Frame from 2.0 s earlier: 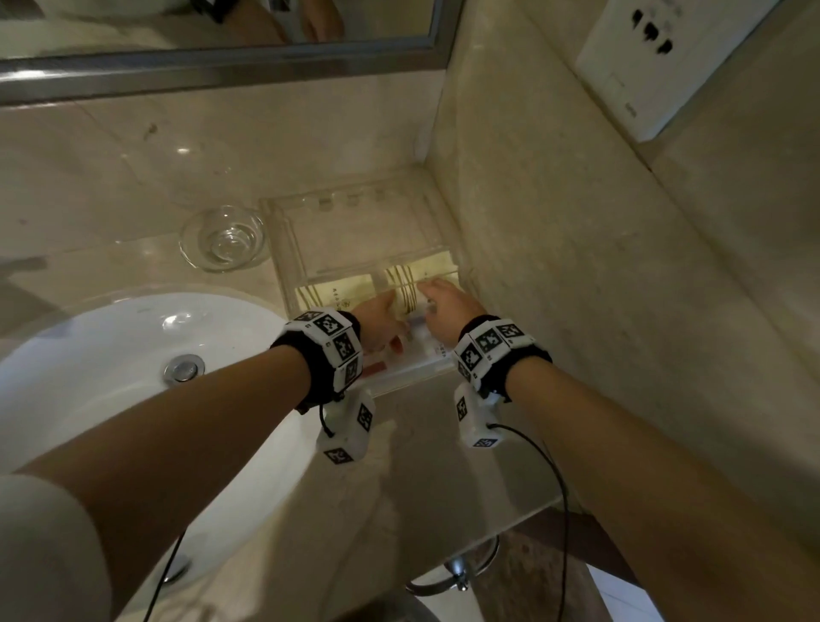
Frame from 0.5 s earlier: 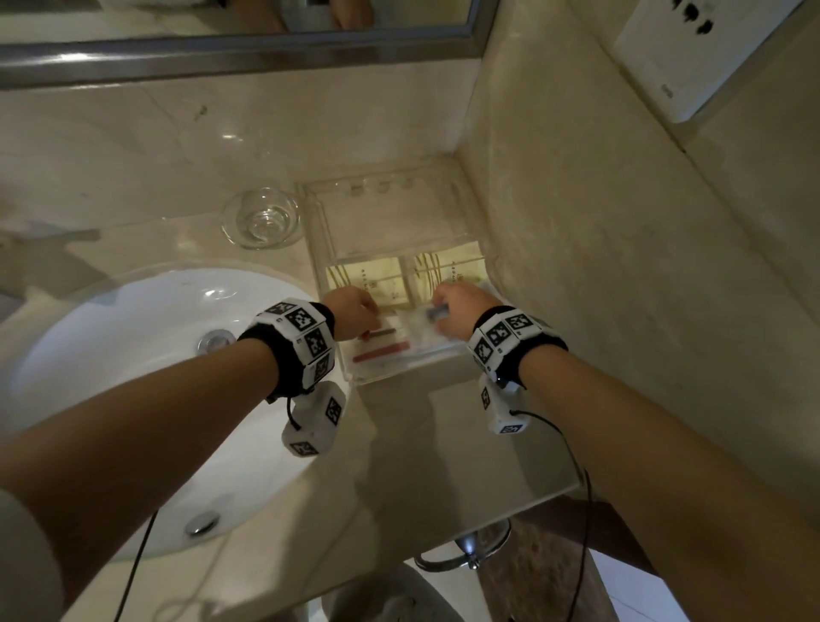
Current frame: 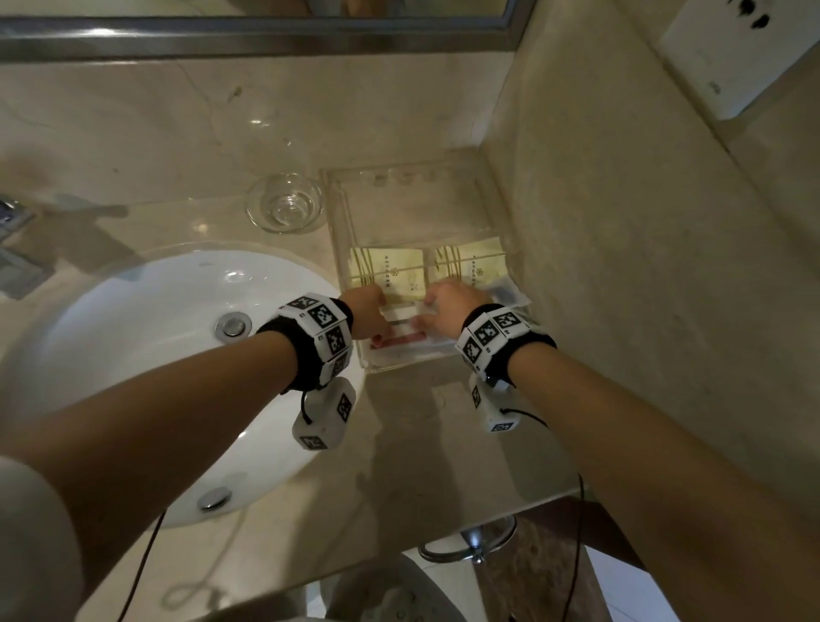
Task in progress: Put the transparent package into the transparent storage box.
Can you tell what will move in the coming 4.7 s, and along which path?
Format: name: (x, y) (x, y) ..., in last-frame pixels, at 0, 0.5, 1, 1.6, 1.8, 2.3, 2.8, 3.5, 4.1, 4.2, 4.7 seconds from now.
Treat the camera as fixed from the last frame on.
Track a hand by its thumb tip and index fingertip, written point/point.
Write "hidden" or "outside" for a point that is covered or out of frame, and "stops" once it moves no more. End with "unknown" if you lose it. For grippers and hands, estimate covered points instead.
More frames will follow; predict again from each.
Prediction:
transparent package with blue razor: (507, 296) (507, 296) (507, 296) (507, 296) (507, 296) (507, 296) (507, 296) (507, 296) (445, 304) (442, 301) (457, 296)
small clear packet with red nail file: (398, 332) (398, 332) (398, 332) (398, 332) (398, 332) (398, 332) (398, 332) (396, 319) (399, 320) (413, 315) (413, 315)
left hand: (387, 333)/(379, 301) (380, 300)/(383, 274) (372, 296)/(377, 280) (370, 295)/(376, 293) (369, 296)/(374, 297) (378, 327)/(377, 307) (382, 329)/(377, 305) (363, 293)/(373, 299) (391, 292)/(389, 286) (415, 302)/(409, 299) (433, 306)/(439, 310)
right hand: (410, 320)/(432, 310) (424, 289)/(427, 280) (423, 283)/(424, 267) (434, 285)/(428, 279) (428, 297)/(422, 290) (409, 318)/(414, 309) (406, 337)/(412, 310) (430, 310)/(426, 308) (444, 291)/(436, 280) (441, 287)/(434, 276) (484, 284)/(467, 277)

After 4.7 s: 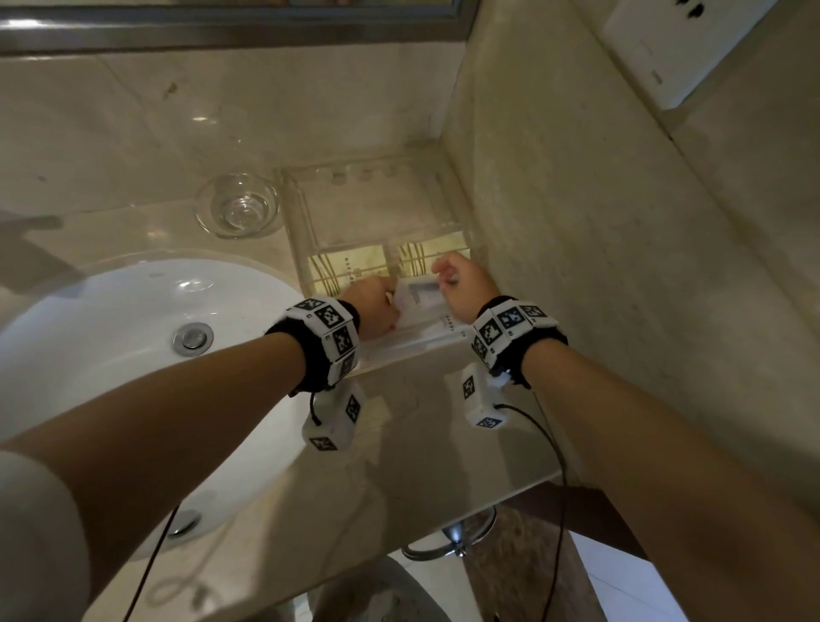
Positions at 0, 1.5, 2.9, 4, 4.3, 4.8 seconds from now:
left hand: (398, 306)/(405, 310) (404, 289)/(404, 280) (380, 345)/(381, 350) (371, 333)/(376, 336) (373, 334)/(380, 335) (366, 334)/(368, 342)
right hand: (449, 280)/(433, 273) (437, 279)/(426, 257) (443, 334)/(433, 330) (435, 329)/(423, 341) (435, 332)/(418, 335) (438, 325)/(426, 332)

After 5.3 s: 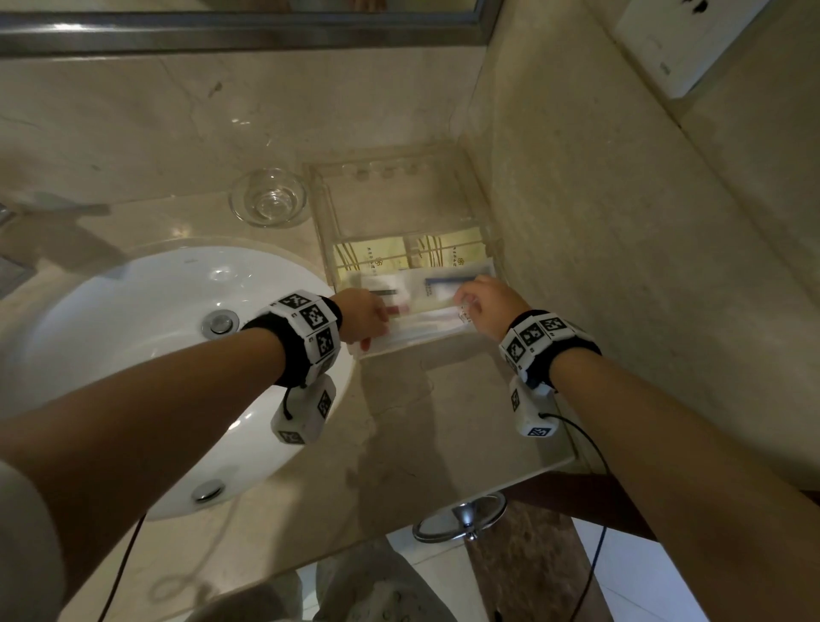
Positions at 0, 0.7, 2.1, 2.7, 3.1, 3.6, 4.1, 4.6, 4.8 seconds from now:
long white translucent package: (422, 324) (424, 322) (426, 318) (425, 320) (431, 318) (438, 315) (424, 319) (406, 234) (406, 234)
left hand: (386, 323)/(383, 326) (375, 321)/(368, 329) (390, 341)/(383, 331) (391, 340)/(380, 331) (400, 337)/(384, 328) (411, 334)/(392, 329) (384, 316)/(382, 317) (375, 297)/(376, 285) (373, 293)/(376, 283)
right hand: (473, 302)/(459, 303) (482, 300)/(477, 303) (461, 324)/(474, 306) (447, 326)/(466, 302) (458, 318)/(482, 308) (462, 319)/(489, 307) (463, 307)/(479, 292) (438, 302)/(428, 271) (440, 302)/(427, 275)

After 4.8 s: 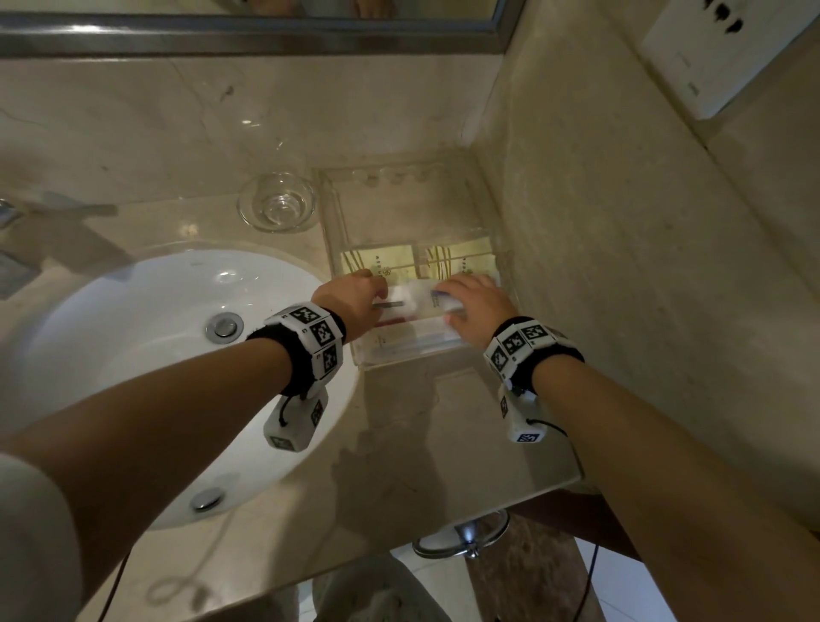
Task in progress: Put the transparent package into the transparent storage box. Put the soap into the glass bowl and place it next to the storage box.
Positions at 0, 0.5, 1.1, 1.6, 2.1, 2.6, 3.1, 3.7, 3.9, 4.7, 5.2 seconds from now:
transparent package with blue razor: (438, 296) (436, 212) stops
transparent storage box drawer: (424, 303) (423, 305) (423, 291) (416, 259) (407, 227) (406, 218) stops
left hand: (380, 303)/(384, 293) (388, 368)/(396, 286) (371, 359)/(393, 280) (366, 315)/(390, 260) (350, 278)/(386, 243) (357, 275)/(382, 237) (196, 235)/(180, 235) outside outside outside outside
right hand: (448, 313)/(435, 285) (447, 364)/(439, 273) (447, 348)/(443, 259) (450, 296)/(440, 243) (453, 260)/(440, 248) (450, 260)/(439, 242) (323, 221)/(355, 204) (53, 217)/(84, 207) (61, 202)/(92, 205) (141, 234)/(154, 235) (130, 191)/(141, 189)

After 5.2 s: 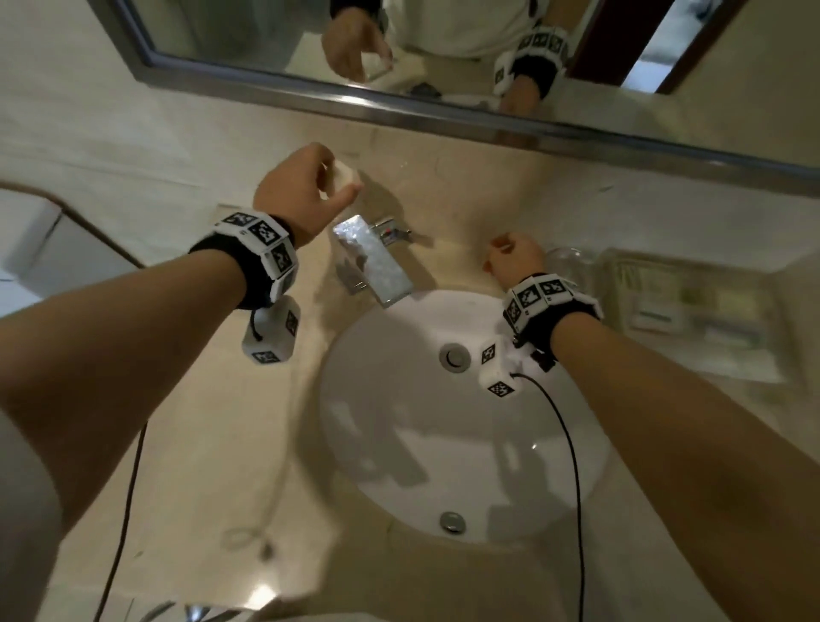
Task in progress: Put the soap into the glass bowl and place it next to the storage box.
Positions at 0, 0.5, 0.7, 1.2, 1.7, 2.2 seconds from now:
small round soap: (341, 178) (595, 266) (601, 276) (571, 280) (571, 288) (705, 306)
clear glass bowl: (573, 269) (573, 269) (573, 269) (572, 277) (571, 286) (702, 301)
left hand: (356, 182)/(330, 170) (604, 278)/(588, 253) (611, 290)/(592, 261) (581, 287)/(558, 260) (555, 293)/(548, 287) (662, 280)/(669, 281)
right hand: (490, 248)/(488, 244) (684, 317)/(674, 317) (734, 344)/(728, 348) (725, 342)/(722, 345) (689, 319)/(685, 334) (706, 318)/(687, 316)

